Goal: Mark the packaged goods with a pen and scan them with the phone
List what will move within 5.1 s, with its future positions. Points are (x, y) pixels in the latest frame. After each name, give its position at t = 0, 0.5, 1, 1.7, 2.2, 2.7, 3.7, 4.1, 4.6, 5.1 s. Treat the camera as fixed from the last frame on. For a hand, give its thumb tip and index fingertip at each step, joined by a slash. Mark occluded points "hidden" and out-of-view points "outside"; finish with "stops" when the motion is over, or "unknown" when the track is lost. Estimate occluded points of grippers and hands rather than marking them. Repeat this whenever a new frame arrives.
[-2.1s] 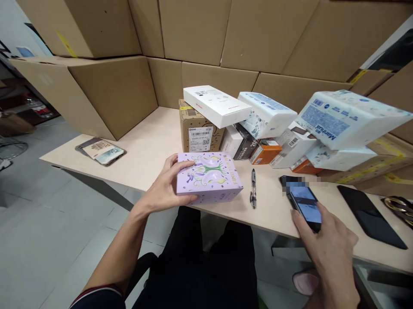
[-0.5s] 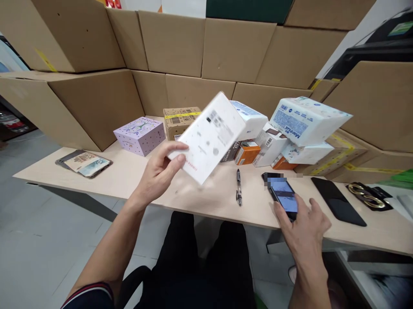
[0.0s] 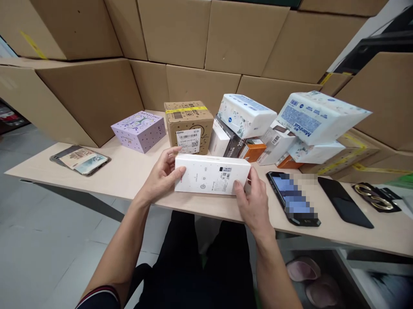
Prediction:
white power bank box: (212, 175) (210, 172) (210, 174) (205, 176) (207, 181) (206, 179) (203, 179) (203, 179) (207, 180) (207, 180)
black and clear pen: (243, 187) (243, 187) (243, 187) (243, 187) (242, 173) (265, 170) (237, 175) (237, 175) (266, 181) (248, 186)
left hand: (185, 168)/(181, 148) (184, 179)/(176, 156) (184, 183)/(178, 160) (178, 179)/(182, 173) (177, 183)/(185, 178) (210, 194)/(215, 186) stops
right hand: (236, 182)/(247, 165) (234, 186)/(245, 167) (235, 186)/(245, 168) (242, 186)/(236, 177) (244, 180)/(238, 173) (247, 162)/(251, 163) (220, 171)/(222, 176) (220, 172)/(222, 176) (252, 172)/(252, 166) (256, 188)/(241, 174)

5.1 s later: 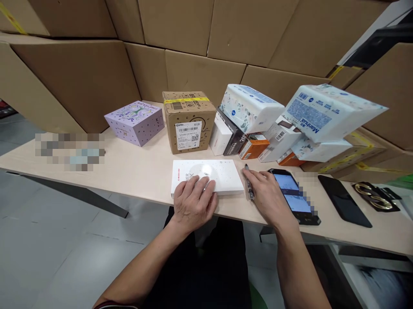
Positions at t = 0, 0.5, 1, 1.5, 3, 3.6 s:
rugged black scanner phone: (294, 196) (293, 197) (289, 192) (276, 193) (235, 181) (234, 181)
left hand: (212, 193)/(215, 182) (214, 192)/(215, 182) (218, 190)/(213, 185) (218, 188)/(215, 182) (219, 190)/(216, 169) (218, 190)/(216, 169)
right hand: (257, 185)/(242, 170) (282, 207)/(322, 191) (278, 199)/(307, 189) (264, 207)/(302, 193) (226, 198)/(248, 179) (226, 199)/(246, 178)

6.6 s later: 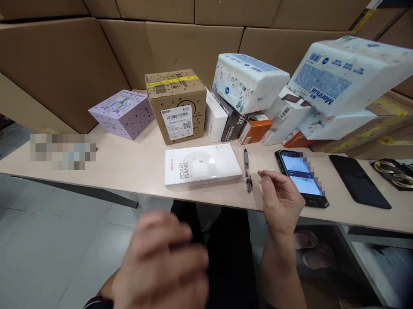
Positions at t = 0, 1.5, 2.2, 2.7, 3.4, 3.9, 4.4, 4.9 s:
white power bank box: (203, 165) (122, 111) (124, 123) stops
brown printed carton with yellow tape: (176, 106) (176, 106) (184, 139) (180, 152) (200, 150) (203, 143) stops
black and clear pen: (248, 170) (248, 170) (248, 170) (248, 170) (248, 170) (243, 171) (400, 157) (302, 111)
left hand: (200, 242)/(207, 218) (137, 116)/(126, 96) (160, 161)/(136, 139) (141, 160)/(136, 137) (180, 175)/(158, 140) (192, 170)/(197, 153) (207, 162)/(213, 148) (207, 163)/(209, 151)
right hand: (264, 178)/(262, 173) (251, 176)/(248, 172) (245, 174)/(242, 164) (215, 216)/(214, 185) (244, 176)/(238, 161) (249, 171)/(240, 172) (321, 149)/(305, 140) (240, 133)/(237, 138)

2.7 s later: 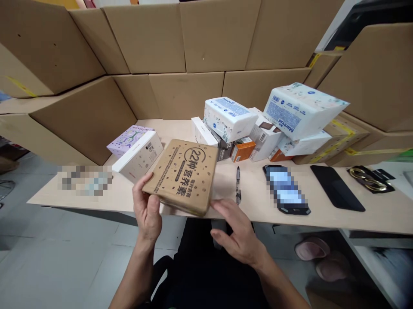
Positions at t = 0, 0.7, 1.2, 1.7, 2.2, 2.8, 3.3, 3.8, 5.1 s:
brown printed carton with yellow tape: (183, 176) (199, 171) (200, 168) (203, 165) stops
black and clear pen: (238, 185) (238, 185) (236, 187) (292, 190) (245, 166) (238, 165) (248, 170) (241, 184) (230, 191)
left hand: (156, 190)/(151, 171) (184, 197)/(167, 172) (193, 193)/(195, 184) (204, 185)/(206, 176) stops
right hand: (212, 228)/(209, 204) (236, 193)/(230, 180) (242, 187)/(234, 187) (271, 178)/(263, 171) (222, 167)/(222, 170) (220, 168)/(220, 170) (233, 167)/(230, 164) (249, 185)/(239, 175) unknown

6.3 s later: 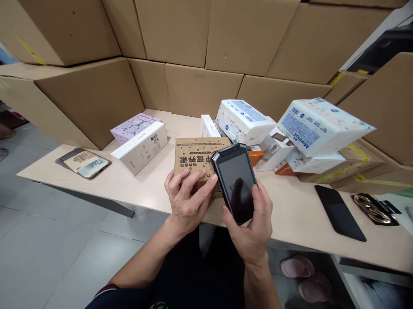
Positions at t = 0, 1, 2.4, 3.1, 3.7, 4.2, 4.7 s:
brown printed carton with yellow tape: (201, 163) (200, 163) (172, 131) (175, 130) stops
white power bank box: (209, 126) (209, 126) (209, 126) (210, 132) (203, 174) (206, 168) (203, 175)
rugged black scanner phone: (237, 183) (237, 182) (290, 196) (291, 199) stops
left hand: (206, 186)/(215, 179) (208, 185)/(212, 174) (186, 143)/(192, 126) (211, 153)/(211, 146) (176, 185)/(174, 163) (180, 181)/(179, 161) (167, 179)/(172, 162)
right hand: (225, 205)/(256, 186) (225, 203)/(256, 184) (279, 201)/(299, 197) (286, 205)/(295, 201) (256, 192)/(258, 181) (236, 187)/(243, 169) (244, 187)/(239, 179)

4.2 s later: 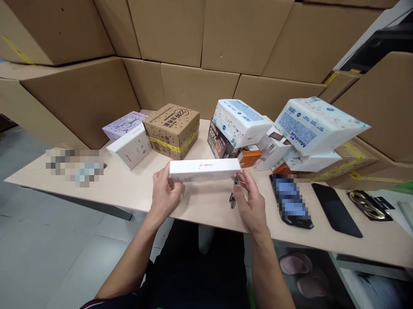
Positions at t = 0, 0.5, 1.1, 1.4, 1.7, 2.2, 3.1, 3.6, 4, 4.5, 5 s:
white power bank box: (205, 169) (201, 176) (199, 181) (201, 182) (207, 186) (205, 181) (201, 180) (204, 182) (207, 184) (210, 182) (210, 185)
black and clear pen: (233, 193) (233, 193) (236, 190) (245, 190) (273, 193) (238, 184) (236, 178) (254, 192) (247, 193) stops
rugged black scanner phone: (291, 200) (291, 200) (291, 200) (291, 200) (291, 200) (291, 200) (291, 200) (291, 200) (291, 200) (289, 198) (283, 197)
left hand: (178, 183)/(177, 163) (164, 181)/(170, 163) (169, 183)/(176, 172) (171, 177)/(180, 175) (183, 183)/(186, 186) (212, 193)/(212, 187) stops
right hand: (235, 188)/(242, 170) (242, 188)/(238, 179) (239, 193)/(230, 184) (247, 189)/(245, 185) (266, 184)/(262, 185) (224, 177)/(223, 177) (220, 175)/(219, 177) (247, 182)/(246, 172) (253, 195)/(245, 178) (274, 203)/(309, 196) (274, 204)/(299, 196)

